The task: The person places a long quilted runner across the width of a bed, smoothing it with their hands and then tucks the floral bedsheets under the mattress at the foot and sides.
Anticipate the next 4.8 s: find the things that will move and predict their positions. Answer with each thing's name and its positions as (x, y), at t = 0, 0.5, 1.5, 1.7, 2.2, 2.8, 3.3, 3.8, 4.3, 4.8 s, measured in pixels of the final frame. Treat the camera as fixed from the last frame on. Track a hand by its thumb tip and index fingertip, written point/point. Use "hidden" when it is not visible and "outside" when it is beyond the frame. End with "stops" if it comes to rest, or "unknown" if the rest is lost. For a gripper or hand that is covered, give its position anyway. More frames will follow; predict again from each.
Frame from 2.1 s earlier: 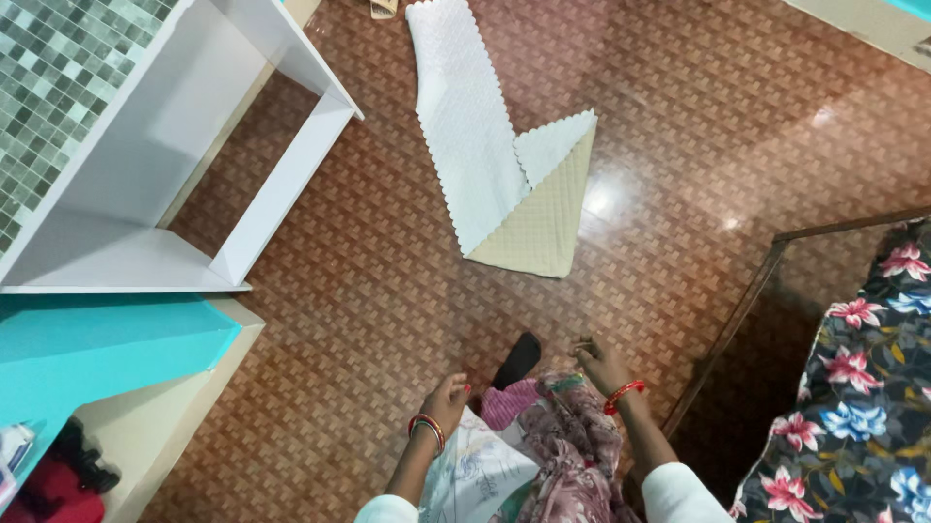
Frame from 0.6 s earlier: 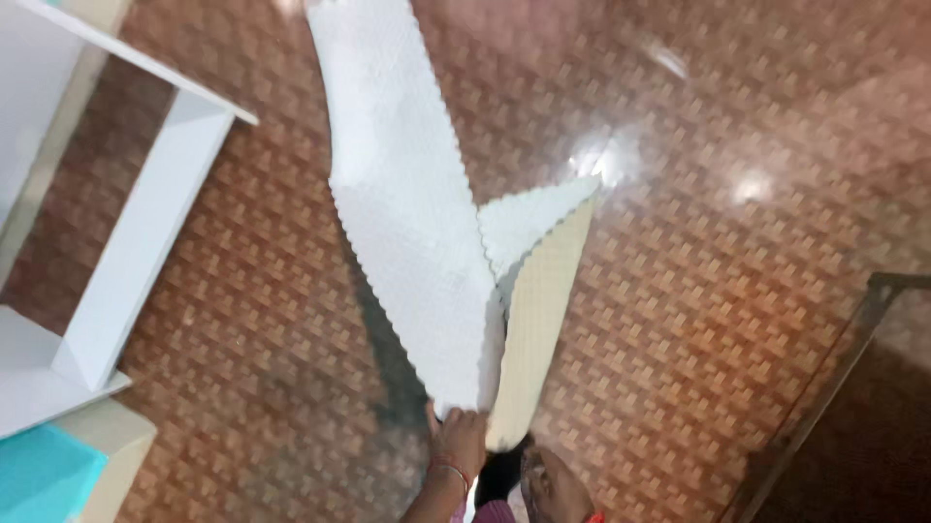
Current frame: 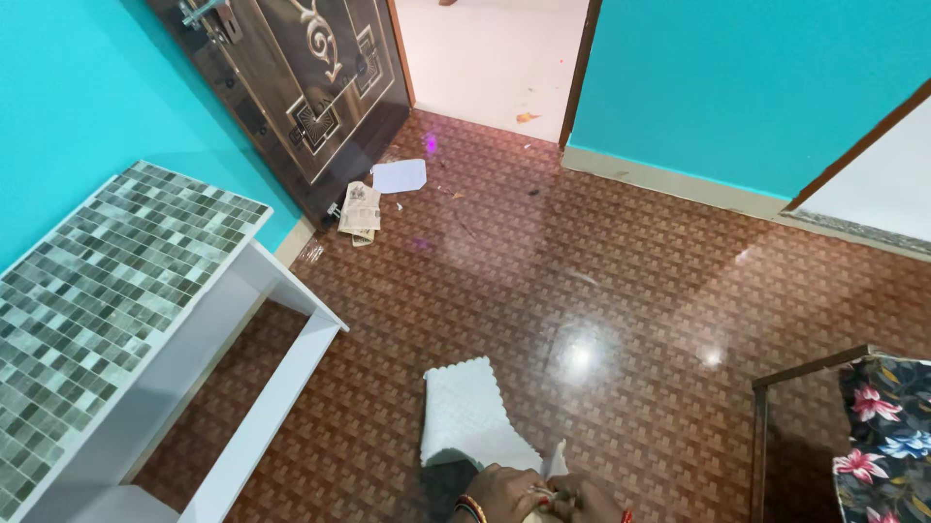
cream quilted runner with scalloped edges: (477, 433) outside outside outside outside (679, 477) outside outside outside outside
left hand: (542, 497)/(537, 495) (545, 499)/(537, 502) outside outside (814, 395)/(822, 389) (681, 386)/(683, 386) outside (830, 469)/(856, 468) outside outside
right hand: (550, 504)/(543, 490) outside outside outside outside outside outside outside outside outside

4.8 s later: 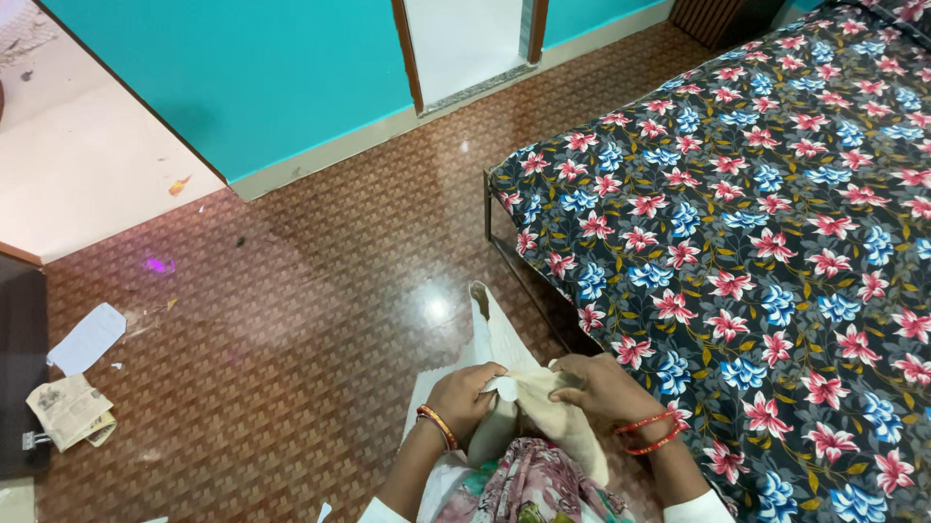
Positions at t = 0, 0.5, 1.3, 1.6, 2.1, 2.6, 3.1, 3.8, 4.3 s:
cream quilted runner with scalloped edges: (524, 404) (538, 395) (530, 359) (495, 409) (518, 385) (555, 335) (537, 366) (541, 374) (571, 352)
left hand: (492, 391)/(502, 375) (488, 391)/(497, 377) (437, 364)/(439, 354) (506, 390)/(511, 368) (483, 388)/(489, 374) (406, 340)/(404, 328) (437, 362)/(439, 365) (535, 396)/(528, 384) (481, 414)/(477, 402)
right hand: (553, 398)/(548, 369) (619, 342)/(617, 345) (639, 354)/(630, 335) (512, 406)/(509, 358) (555, 389)/(552, 370) (629, 342)/(622, 326) (618, 361)/(607, 341) (539, 401)/(535, 378) (636, 335)/(639, 312)

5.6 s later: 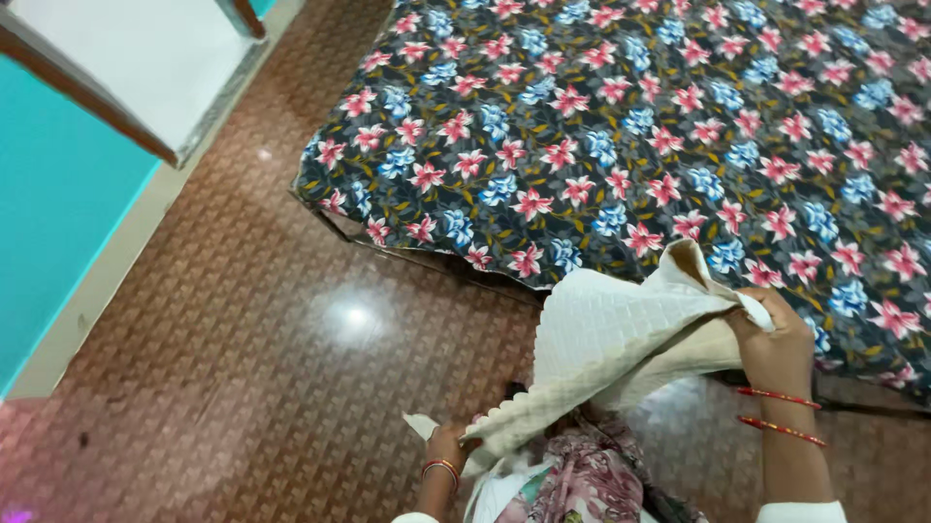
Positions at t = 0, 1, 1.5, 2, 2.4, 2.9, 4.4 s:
cream quilted runner with scalloped edges: (618, 349) (736, 301) (661, 267) (640, 264) (639, 254) (636, 220) (682, 228)
left hand: (482, 441)/(470, 433) (533, 168)/(529, 163) (523, 101)/(517, 105) (625, 239)/(610, 230) (767, 280)/(763, 258) (906, 310)/(922, 301) outside
right hand: (730, 310)/(738, 300) outside (788, 203)/(799, 203) (808, 218)/(819, 222) (861, 264)/(862, 262) outside outside

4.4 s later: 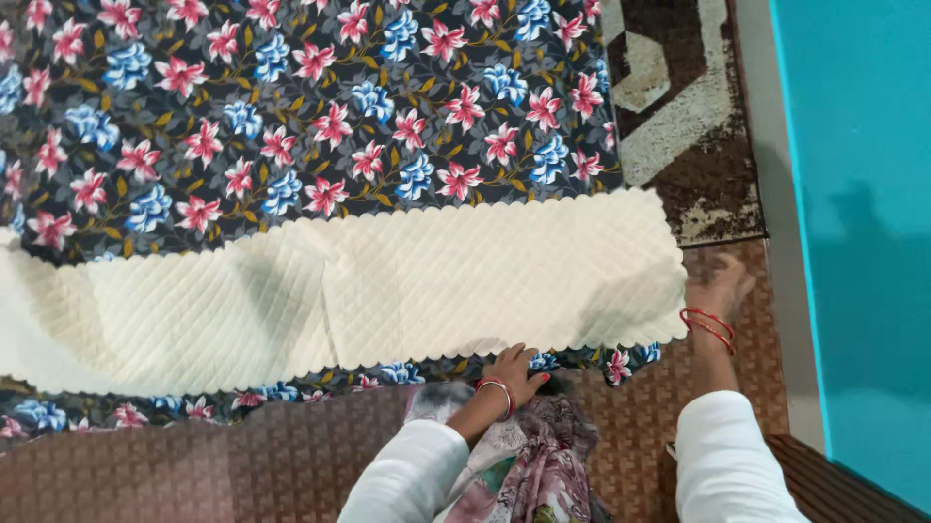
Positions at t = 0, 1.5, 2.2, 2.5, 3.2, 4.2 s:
cream quilted runner with scalloped edges: (320, 298) (320, 298) (320, 298) (320, 298) (182, 310) (87, 321)
left hand: (545, 379)/(534, 349) (182, 512)/(181, 498) outside outside outside outside
right hand: (695, 275)/(724, 258) (136, 512)/(132, 503) outside outside outside outside

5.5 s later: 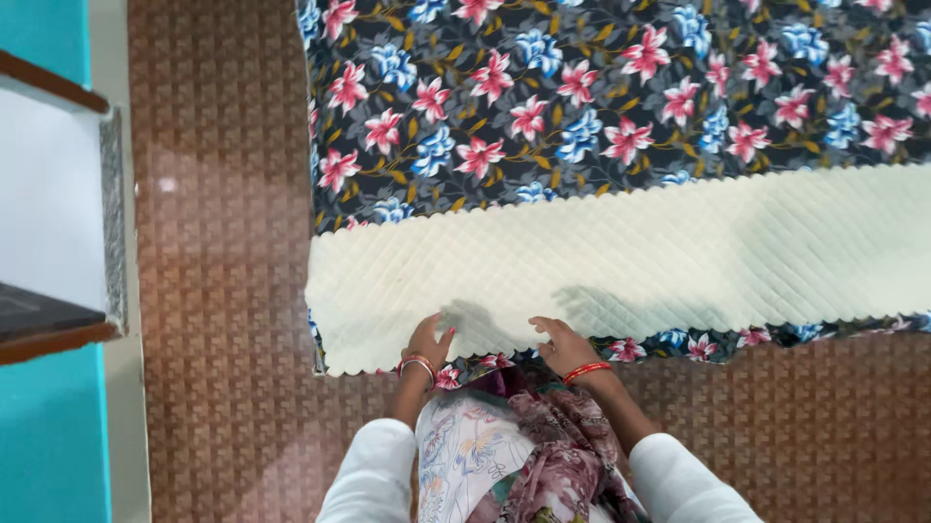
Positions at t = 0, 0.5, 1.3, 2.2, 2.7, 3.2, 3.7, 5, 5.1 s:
cream quilted runner with scalloped edges: (735, 254) (735, 254) (735, 254) (735, 254) (735, 254) (735, 254) (905, 225) (889, 246) (651, 224)
left hand: (451, 330)/(438, 312) (640, 433)/(634, 408) (886, 482)/(879, 463) outside outside outside outside outside outside
right hand: (541, 346)/(532, 319) (685, 437)/(691, 405) (900, 507)/(916, 489) outside outside outside outside outside outside

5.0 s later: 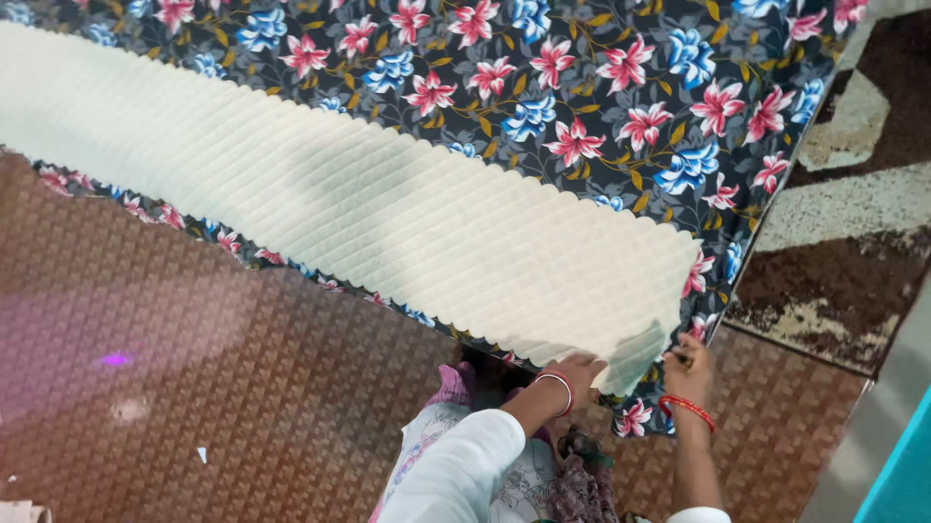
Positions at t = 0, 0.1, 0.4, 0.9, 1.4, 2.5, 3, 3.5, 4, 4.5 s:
cream quilted runner with scalloped edges: (298, 189) (336, 160) (336, 160) (336, 160) (336, 160) (336, 160) (336, 160) (336, 160) outside outside
left hand: (592, 397)/(603, 360) (571, 383)/(572, 352) (483, 379)/(480, 354) (304, 369)/(305, 353) (146, 351)/(151, 338) outside outside outside outside outside
right hand: (669, 352)/(682, 336) (618, 355)/(621, 332) (515, 363)/(515, 344) (314, 326)/(314, 314) (164, 309)/(161, 303) outside outside outside outside outside

